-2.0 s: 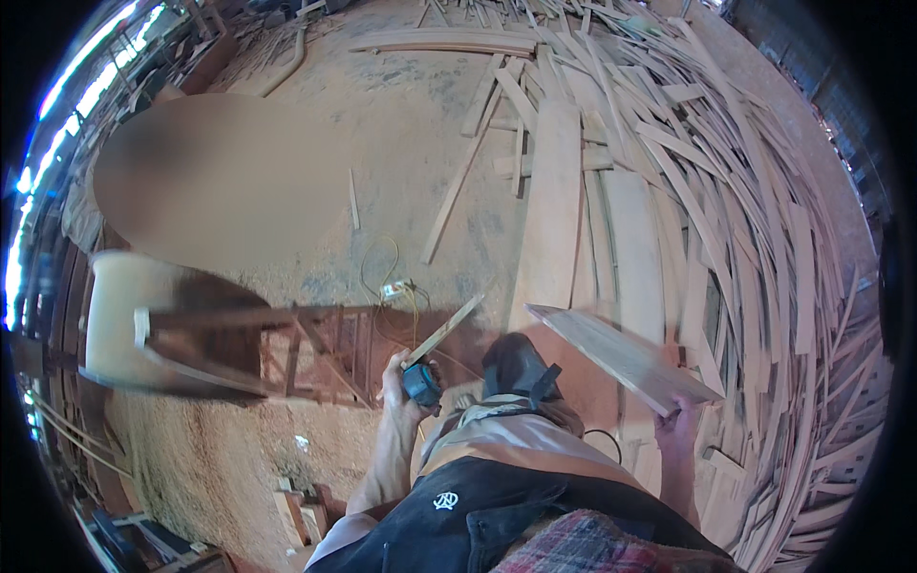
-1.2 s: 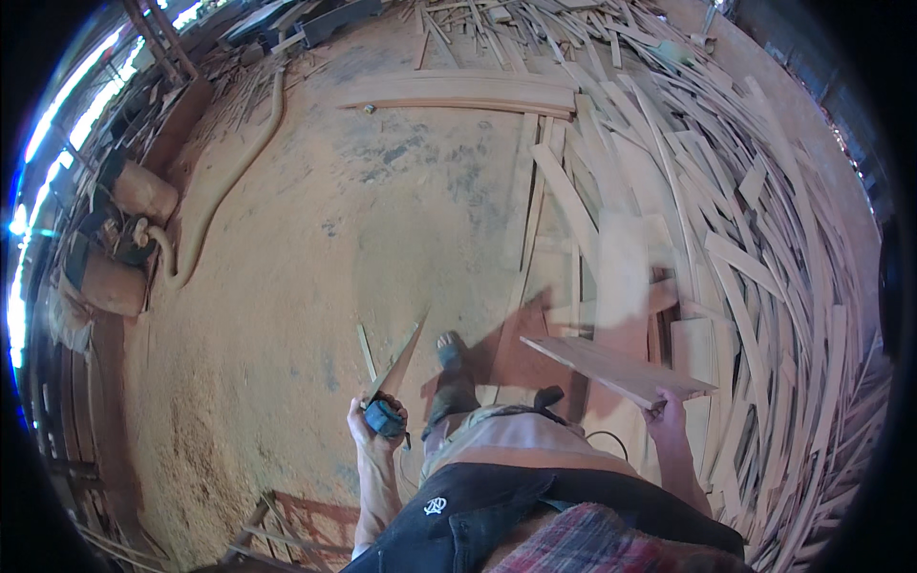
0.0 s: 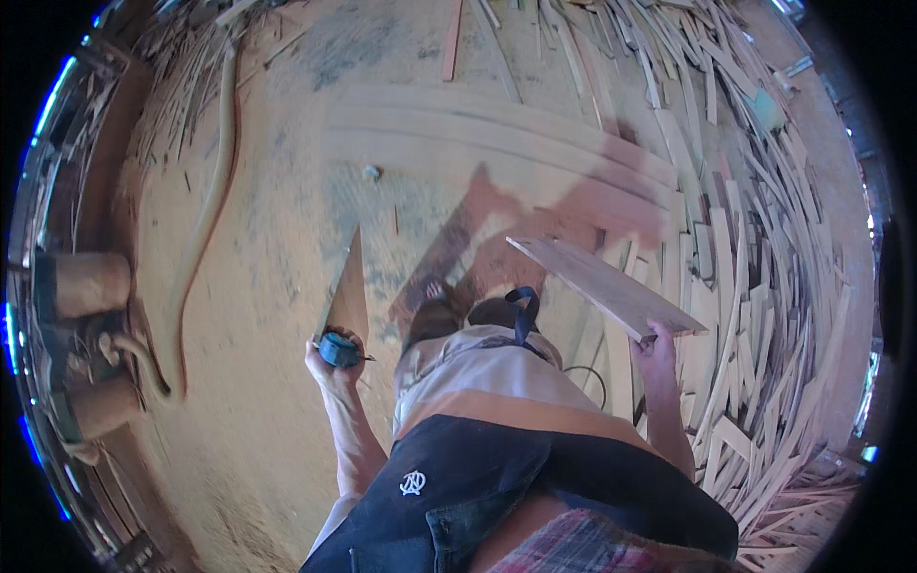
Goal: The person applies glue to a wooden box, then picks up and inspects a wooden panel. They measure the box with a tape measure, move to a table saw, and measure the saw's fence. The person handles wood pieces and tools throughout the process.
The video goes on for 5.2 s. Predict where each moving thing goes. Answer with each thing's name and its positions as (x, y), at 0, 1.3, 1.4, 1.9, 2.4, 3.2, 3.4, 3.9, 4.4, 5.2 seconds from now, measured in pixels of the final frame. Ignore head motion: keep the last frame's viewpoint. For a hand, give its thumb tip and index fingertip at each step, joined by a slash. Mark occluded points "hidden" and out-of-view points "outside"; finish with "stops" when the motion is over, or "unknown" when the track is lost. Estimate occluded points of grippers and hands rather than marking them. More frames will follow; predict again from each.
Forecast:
blue and black tape measure: (340, 350) (316, 8) (315, 3) outside outside outside outside outside outside outside
long wooden board: (608, 286) outside outside hidden outside outside outside outside outside hidden
pale wooden board: (347, 291) outside outside outside outside outside outside outside outside outside
left hand: (312, 329)/(326, 322) (302, 6)/(314, 0) (301, 3)/outside outside outside outside outside outside outside outside
right hand: (653, 317)/(652, 319) outside outside unknown

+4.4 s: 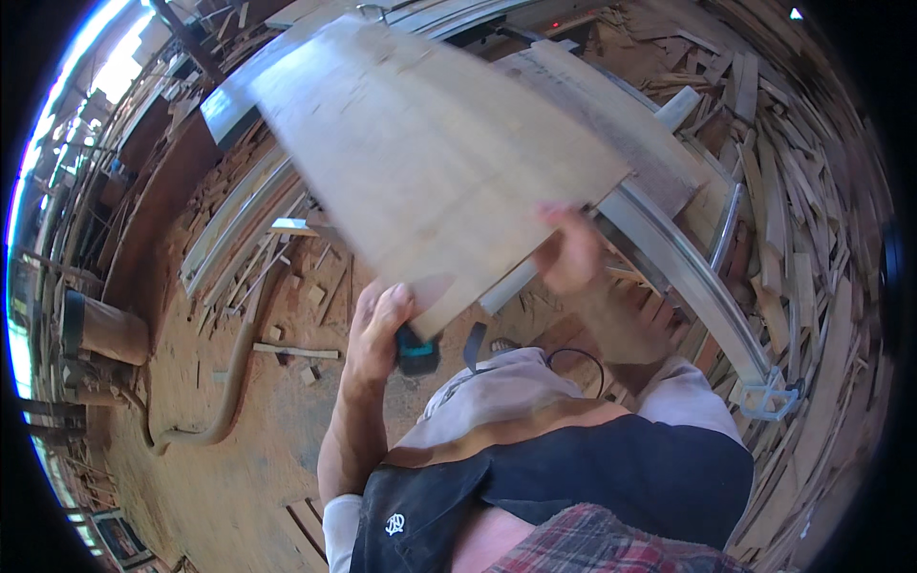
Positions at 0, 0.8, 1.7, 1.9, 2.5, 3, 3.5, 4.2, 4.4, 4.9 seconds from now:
blue and black tape measure: (417, 352) (387, 389) (244, 456) (217, 442) (164, 395) (134, 370) (115, 352) (116, 392) (118, 399) (121, 409)
pale wooden board: (430, 165) (597, 102) hidden hidden hidden hidden hidden hidden hidden hidden
left hand: (402, 299)/(433, 290) (367, 353)/(384, 350) (219, 450)/(214, 445) (210, 470)/(208, 469) (232, 471)/(240, 467) (120, 428)/(123, 428) (108, 406)/(110, 406) (95, 391)/(98, 390) (91, 386)/(93, 387) (103, 380)/(104, 381)
right hand: (551, 210)/(539, 197) (696, 133)/(694, 130) (231, 441)/(240, 454) (202, 429)/(211, 441) (156, 397)/(163, 398) (172, 366)/(175, 367) (112, 349)/(115, 350) (117, 386)/(119, 388) (119, 393)/(120, 396) (118, 403)/(124, 407)

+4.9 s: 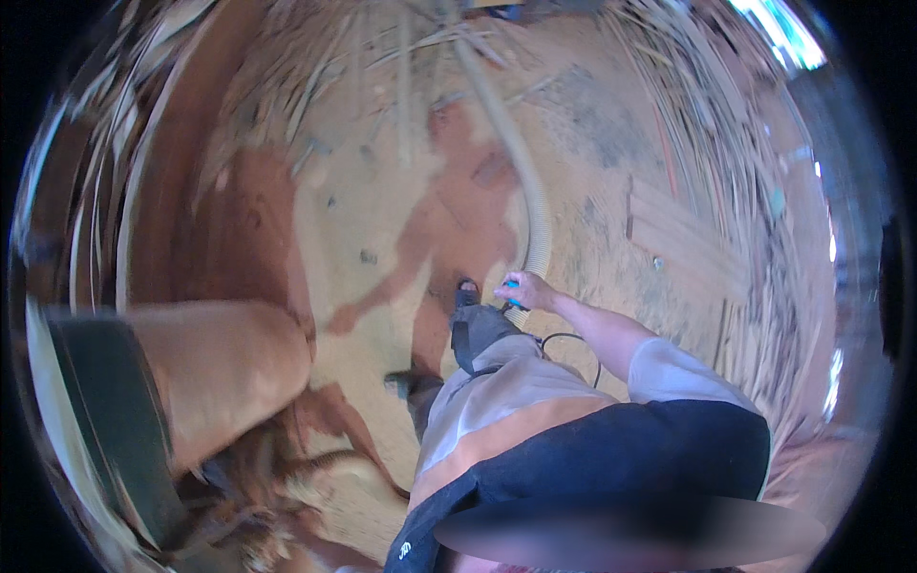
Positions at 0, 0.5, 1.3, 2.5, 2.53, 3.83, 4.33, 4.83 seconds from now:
blue and black tape measure: (513, 294) (614, 233) (656, 106) (676, 51) (679, 50) (711, 34) (691, 9) outside
left hand: (297, 470)/(299, 471) (446, 184)/(438, 190) (662, 107)/(657, 108) (680, 52)/(673, 52) (684, 51)/(676, 50) outside outside outside
right hand: (496, 292)/(503, 292) (622, 214)/(611, 221) (726, 114)/(713, 111) (729, 55)/(726, 53) (725, 54)/(721, 52) (713, 33)/(710, 32) (693, 8)/(689, 7) outside

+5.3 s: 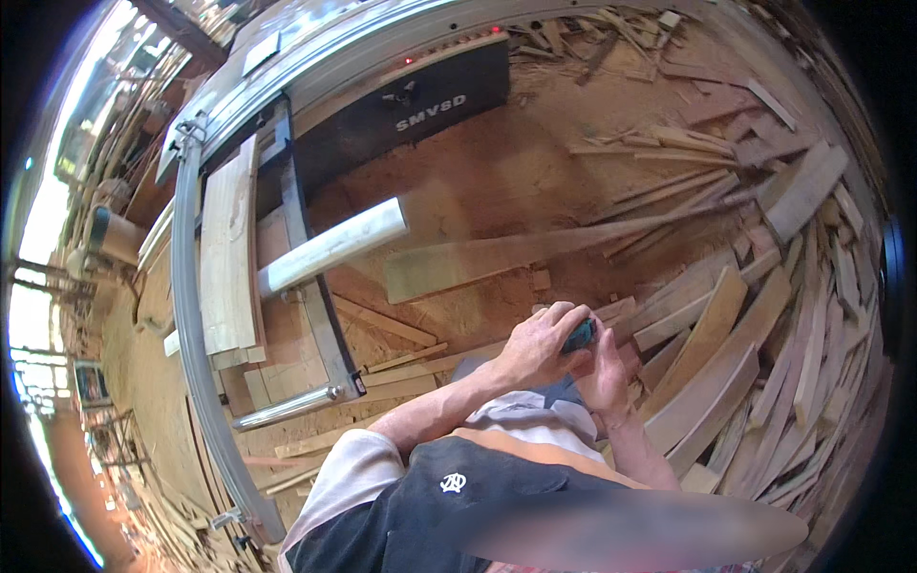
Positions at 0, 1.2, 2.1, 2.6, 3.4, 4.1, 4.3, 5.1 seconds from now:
blue and black tape measure: (577, 335) (475, 20) (382, 11) (388, 5) (463, 22) (461, 41) (555, 106) outside
square reddish wood offcut: (261, 53) (261, 53) (263, 49) (303, 33) (407, 10) (481, 14) (580, 49) hidden
left hand: (579, 356)/(584, 311) (435, 23)/(425, 20) (255, 58)/(247, 69) (296, 28)/(282, 38) (402, 4)/(382, 8) (475, 4)/outside (555, 37)/(557, 39) outside
right hand: (613, 327)/(578, 306) (478, 7)/(468, 15) (382, 2)/(380, 12) outside/(391, 4) (455, 9)/(464, 21) (470, 33)/(463, 37) (566, 102)/(563, 107) outside

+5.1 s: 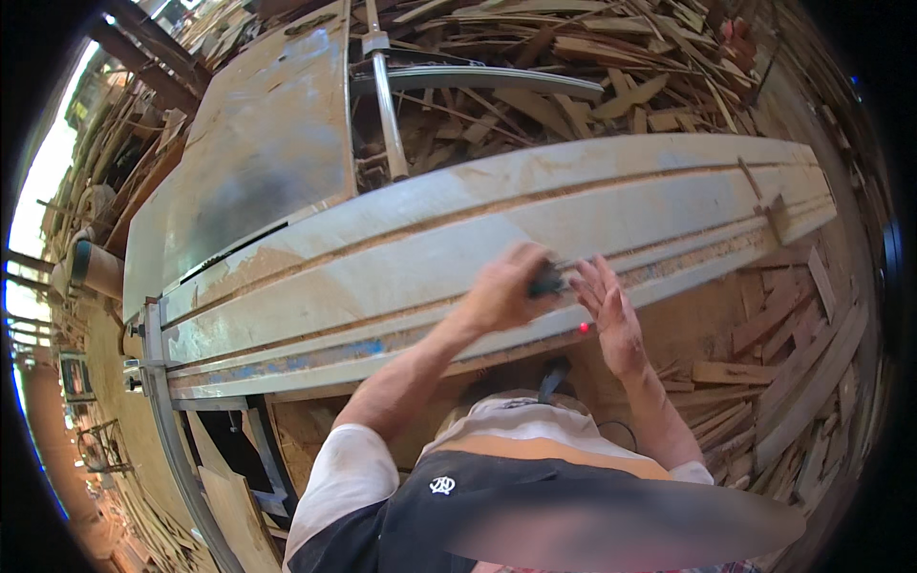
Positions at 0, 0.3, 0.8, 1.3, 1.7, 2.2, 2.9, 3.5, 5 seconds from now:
blue and black tape measure: (545, 279) (339, 183) (294, 159) (290, 162) (291, 161) (294, 157) (302, 150) (302, 149) (316, 143)
metal saw rip fence: (480, 79) (480, 79) (480, 79) (452, 80) (452, 78) (458, 71) (455, 17) (398, 23) (310, 74)
left hand: (550, 297)/(546, 251) (356, 180)/(326, 167) (304, 161)/(282, 151) (298, 163)/(277, 153) (299, 165)/(278, 152) (301, 163)/(282, 146) (312, 157)/(293, 139) (316, 155)/(294, 139) (335, 152)/(311, 131)
right hand: (625, 284)/(597, 255) (557, 102)/(541, 110) (441, 99)/(454, 86) (456, 73)/(446, 76) (459, 67)/(453, 74) (465, 56)/(459, 62) outside (340, 6)/outside (280, 82)/(283, 71)

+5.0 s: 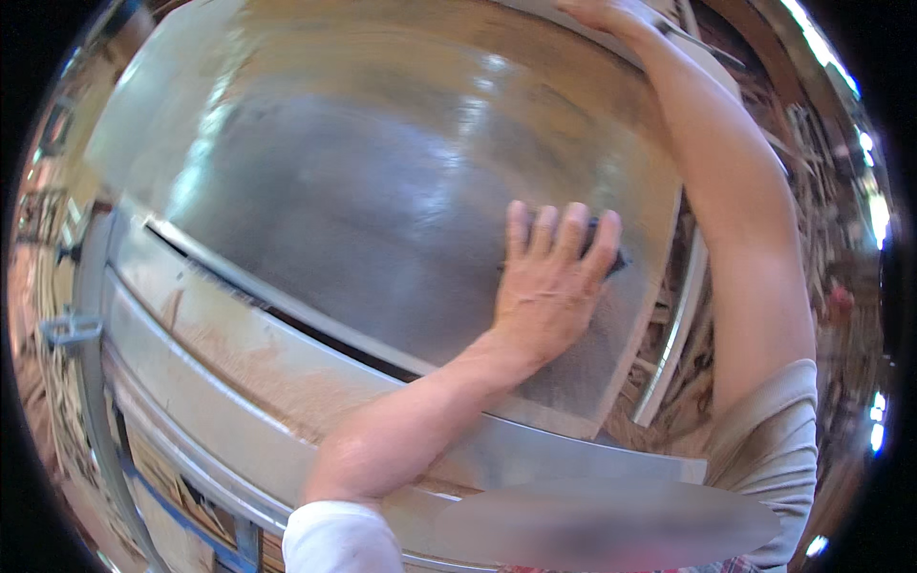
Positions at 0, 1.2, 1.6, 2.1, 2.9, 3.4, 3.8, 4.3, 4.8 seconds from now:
blue and black tape measure: (595, 246) (509, 490) (480, 546) (480, 546) (480, 546) (480, 546) (480, 546) (479, 548) outside
metal saw rip fence: (595, 29) (517, 258) (560, 333) (520, 259) (588, 278) (619, 291) (507, 236) (585, 310) (585, 310)
left hand: (597, 281)/(611, 215) (501, 487)/(525, 465) (541, 509)/(580, 493) (749, 245)/(727, 228) (728, 198)/(698, 171) (736, 257)/(708, 233) (696, 381)/(715, 343) outside outside
right hand: outside (672, 335)/(691, 325) (683, 358)/(696, 345) (668, 330)/(686, 324) (658, 322)/(684, 319) (676, 321)/(690, 315) (664, 304)/(683, 288) (495, 525)/(476, 526) outside

